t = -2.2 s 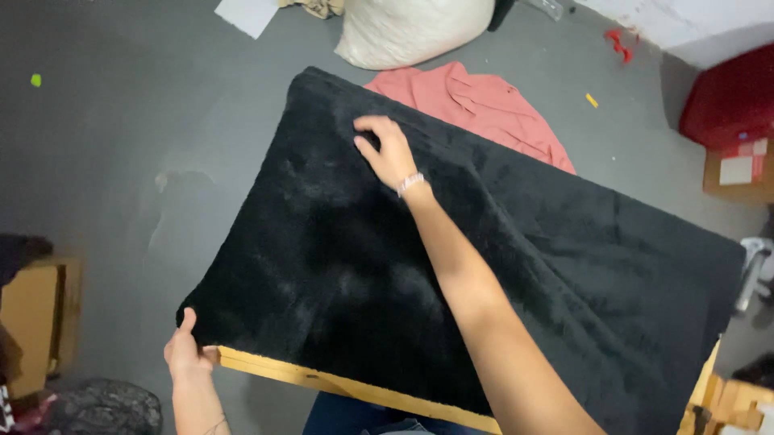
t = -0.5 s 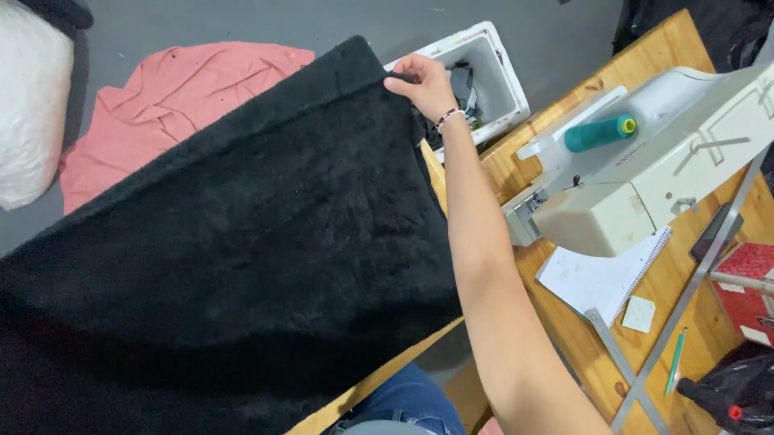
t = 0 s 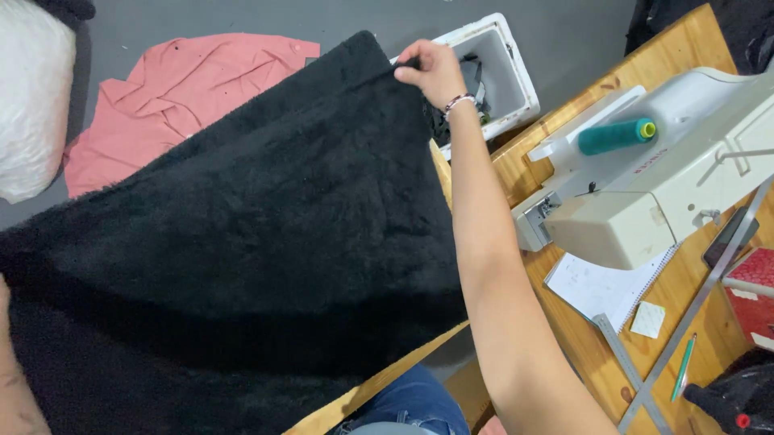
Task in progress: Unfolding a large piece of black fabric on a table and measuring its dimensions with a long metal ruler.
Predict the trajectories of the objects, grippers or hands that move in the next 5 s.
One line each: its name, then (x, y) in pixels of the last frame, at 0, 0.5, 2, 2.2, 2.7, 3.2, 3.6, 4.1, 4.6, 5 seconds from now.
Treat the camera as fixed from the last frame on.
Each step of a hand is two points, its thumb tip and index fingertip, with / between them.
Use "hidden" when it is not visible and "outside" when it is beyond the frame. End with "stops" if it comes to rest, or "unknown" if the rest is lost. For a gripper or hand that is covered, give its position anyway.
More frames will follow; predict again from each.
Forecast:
large black plush fabric: (242, 254) (251, 264) outside outside outside (146, 405) (135, 393) (155, 379) (144, 407) (166, 391)
right hand: (395, 70)/(399, 65) (401, 70)/(398, 67) (453, 304)/(436, 295) (451, 276)/(441, 242) (501, 286)/(499, 281) (492, 281)/(492, 276) (487, 290)/(490, 290) (488, 289)/(507, 283) (456, 308)/(479, 299) (459, 304)/(475, 300)

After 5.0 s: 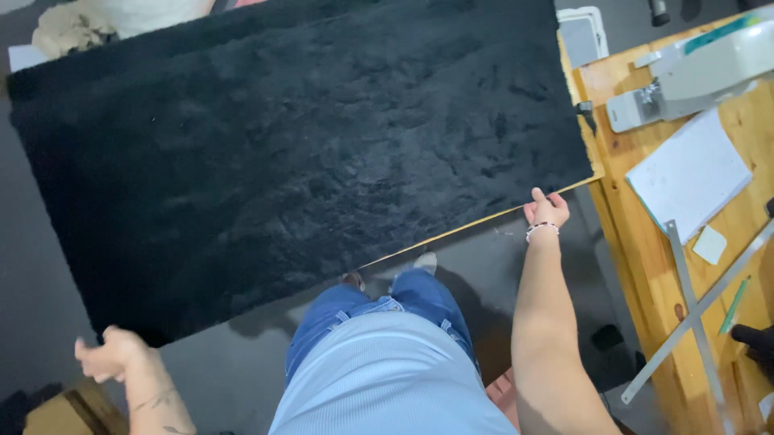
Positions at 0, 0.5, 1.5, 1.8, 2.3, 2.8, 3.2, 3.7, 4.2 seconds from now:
long metal ruler: (711, 297) (711, 297) (717, 278) outside (756, 200) (557, 189) (558, 196) (562, 192) (556, 184)
left hand: (112, 334)/(83, 341) (415, 228)/(422, 219) (519, 258)/(523, 256) (508, 264)/(512, 262) (535, 262)/(538, 259) (511, 267)/(515, 263) (517, 264)/(521, 260) stops
right hand: (537, 189)/(550, 192) (569, 202)/(577, 200) (655, 317)/(670, 323) (696, 312)/(715, 315) (694, 284)/(686, 289) (586, 281)/(584, 288) (591, 289)/(590, 300) (590, 276)/(587, 283) (570, 221)/(563, 224)

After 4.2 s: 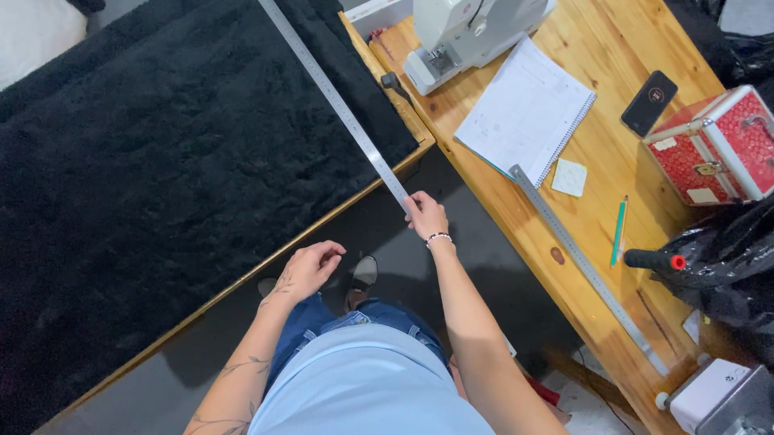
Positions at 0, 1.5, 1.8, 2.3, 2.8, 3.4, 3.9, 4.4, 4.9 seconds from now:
long metal ruler: (380, 166) (372, 159) (372, 160) (377, 165) (389, 175) (272, 214) (118, 325) (37, 409) (23, 411)
left hand: (336, 261)/(344, 256) (316, 270)/(324, 263) (315, 271)/(323, 264) (318, 272)/(325, 265) (316, 278)/(323, 271) (181, 313)/(191, 304) (33, 389)/(48, 376) outside outside
right hand: (405, 199)/(407, 203) (406, 205)/(411, 209) (406, 206)/(411, 210) (406, 207)/(411, 211) (415, 206)/(419, 209) (325, 257)/(326, 267) (190, 353)/(194, 360) (109, 416)/(122, 411) (96, 427)/(112, 419)

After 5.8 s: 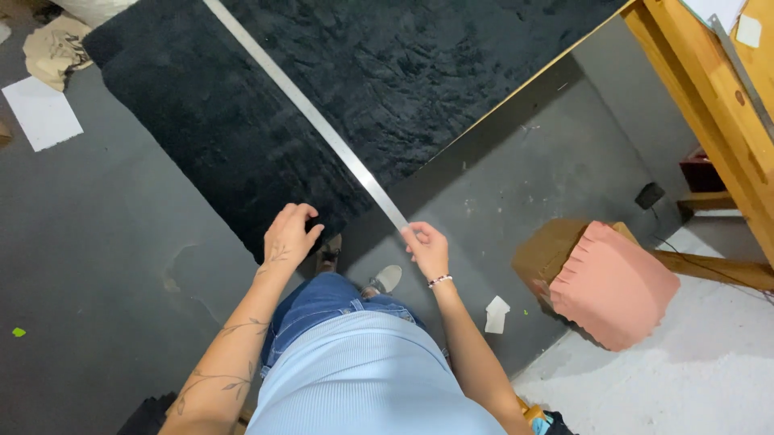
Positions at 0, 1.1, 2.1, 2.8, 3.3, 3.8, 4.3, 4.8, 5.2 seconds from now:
large black plush fabric: (339, 73) (336, 78) (359, 83) (362, 87) (372, 51) (372, 51) (390, 42) (413, 22) (421, 9)
long metal ruler: (375, 191) (466, 180) (448, 59) (447, 18) (452, 24) outside outside outside outside
left hand: (318, 231)/(315, 218) (316, 256)/(315, 257) (177, 88)/(157, 73) (144, 74)/(140, 73) (361, 79)/(364, 66) (487, 118)/(479, 96) (503, 104)/(500, 99) (512, 98)/(509, 96) (547, 51)/(533, 51)
right hand: (402, 231)/(406, 232) (489, 239)/(498, 235) (481, 113)/(489, 107) (475, 68)/(484, 63) (462, 54)/(475, 47) outside outside outside outside

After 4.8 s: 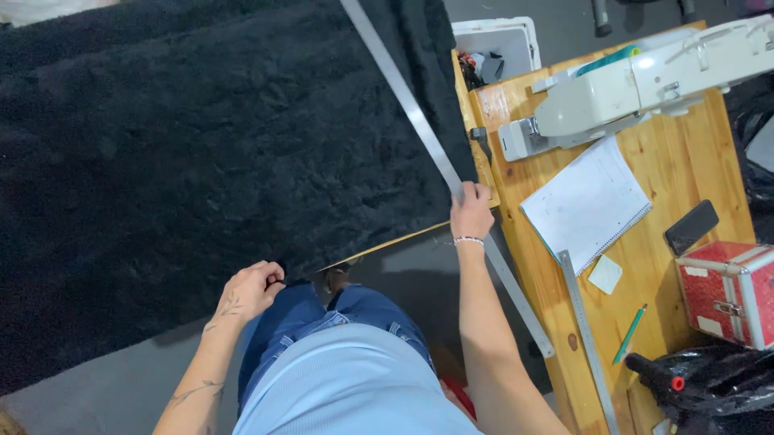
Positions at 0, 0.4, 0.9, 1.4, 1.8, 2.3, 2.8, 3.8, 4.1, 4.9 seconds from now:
large black plush fabric: (224, 157) (222, 152) (233, 135) (259, 107) (231, 118) (238, 115) (266, 105) (266, 105) (266, 105) (241, 109)
long metal ruler: (438, 155) (455, 162) (440, 181) (452, 170) (468, 163) (478, 198) (469, 195) (470, 187) (470, 185) (481, 171)
left hand: (280, 287)/(280, 283) (318, 258)/(310, 250) (424, 48)/(434, 42) (445, 17)/(450, 1) (383, 0)/outside outside (406, 27)/(407, 1) (443, 108)/(434, 63) (445, 107)/(434, 62) (394, 45)/(399, 34)
right hand: (452, 193)/(462, 187) (464, 195)/(476, 190) (438, 198)/(451, 185) (458, 202)/(465, 191) (470, 196)/(480, 186) (487, 250)/(503, 240) (478, 241)/(493, 230) (473, 225)/(485, 207) (475, 224)/(486, 210) (484, 227)/(498, 214)

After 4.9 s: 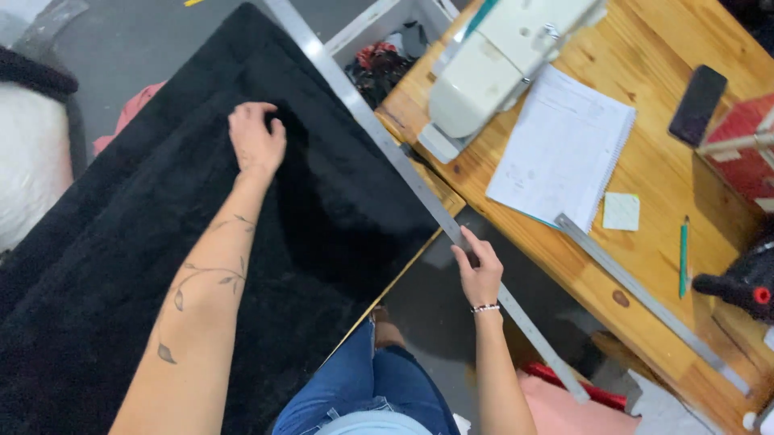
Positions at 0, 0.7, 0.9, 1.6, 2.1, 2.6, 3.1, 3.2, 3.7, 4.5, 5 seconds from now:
large black plush fabric: (169, 272) (211, 245) (241, 234) (245, 234) (225, 251) (214, 238) (235, 217) (237, 221) (196, 244) (184, 265) (168, 255)
long metal ruler: (423, 193) (424, 187) (436, 179) (429, 184) (423, 194) (426, 172) (431, 173) (430, 178) (409, 167) (427, 226) (428, 217)
left hand: (276, 123)/(273, 111) (261, 63)/(249, 66) (256, 52)/(248, 53) (249, 54)/(241, 52) (229, 76)/(221, 83) (232, 39)/(227, 39) (247, 45)/(247, 38) (249, 45)/(247, 34) (168, 124)/(161, 120) (120, 191)/(106, 184) (318, 160)/(298, 131)
right hand: (455, 248)/(463, 228) (459, 250)/(469, 233) (465, 244)/(479, 227) (460, 243)/(477, 226) (439, 220)/(446, 214) (441, 208)/(447, 205) (443, 203)/(451, 207) (447, 207)/(455, 208) (435, 219)/(446, 204) (435, 249)/(444, 233) (435, 235)/(445, 223)

